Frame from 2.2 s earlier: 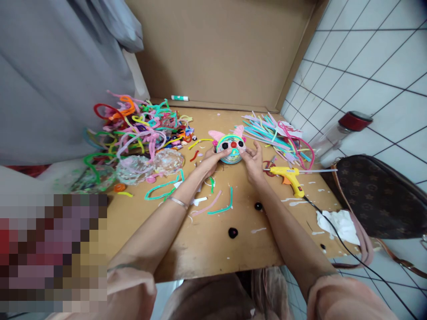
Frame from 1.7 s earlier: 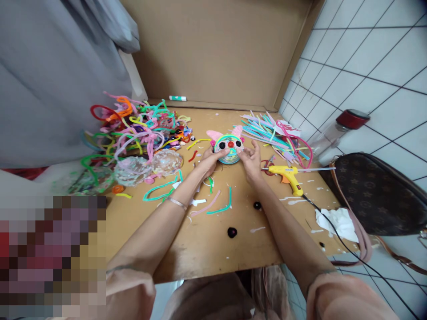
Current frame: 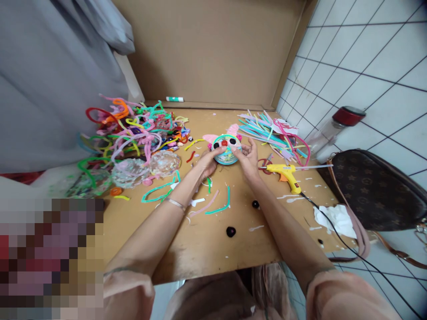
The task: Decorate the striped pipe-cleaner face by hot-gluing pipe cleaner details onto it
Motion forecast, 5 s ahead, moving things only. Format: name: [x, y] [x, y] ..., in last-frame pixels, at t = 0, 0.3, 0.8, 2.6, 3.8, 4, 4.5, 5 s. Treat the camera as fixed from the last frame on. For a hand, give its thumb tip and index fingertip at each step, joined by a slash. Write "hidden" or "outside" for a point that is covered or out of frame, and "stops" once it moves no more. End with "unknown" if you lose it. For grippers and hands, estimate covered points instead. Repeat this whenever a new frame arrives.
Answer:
yellow hot glue gun: [285, 172] [285, 172] [285, 172] [286, 170] [262, 151] stops
right hand: [232, 146]/[247, 137] [229, 148]/[248, 138] [229, 148]/[248, 138] [281, 176]/[289, 175] [258, 160]/[267, 154] [256, 159]/[266, 154] stops

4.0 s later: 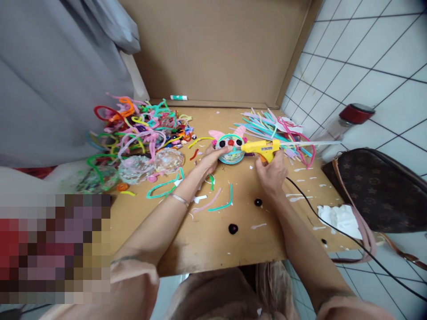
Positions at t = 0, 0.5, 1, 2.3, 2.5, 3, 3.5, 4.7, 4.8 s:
yellow hot glue gun: [264, 148] [263, 149] [264, 149] [267, 151] [267, 150] [277, 157] [276, 160] [278, 164] [278, 164]
right hand: [259, 158]/[269, 152] [260, 159]/[267, 154] [260, 159]/[267, 155] [262, 160]/[269, 157] [260, 160]/[267, 158] [271, 161]/[279, 160] [275, 159]/[282, 159] [246, 159]/[236, 154] [246, 160]/[236, 154]

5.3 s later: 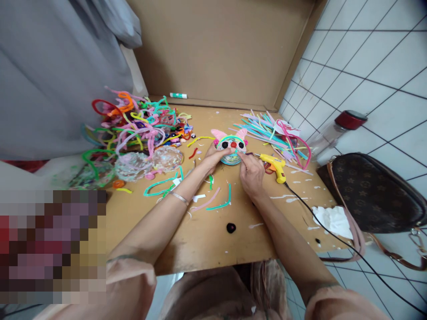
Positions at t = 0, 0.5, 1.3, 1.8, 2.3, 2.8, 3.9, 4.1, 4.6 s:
right hand: [244, 160]/[235, 154] [242, 161]/[235, 154] [241, 161]/[235, 155] [240, 161]/[235, 155] [241, 161]/[235, 156] [243, 162]/[238, 155] [247, 163]/[237, 158] [247, 165]/[235, 162] [243, 165]/[233, 165]

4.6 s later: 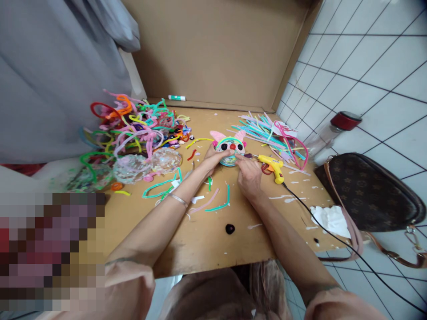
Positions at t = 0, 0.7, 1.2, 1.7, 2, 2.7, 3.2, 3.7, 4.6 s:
right hand: [241, 166]/[231, 166] [241, 165]/[231, 164] [242, 166]/[231, 164] [242, 165]/[232, 162] [241, 164]/[232, 162] [240, 165]/[231, 162] [240, 165]/[231, 162] [245, 166]/[235, 162] [269, 167]/[279, 163]

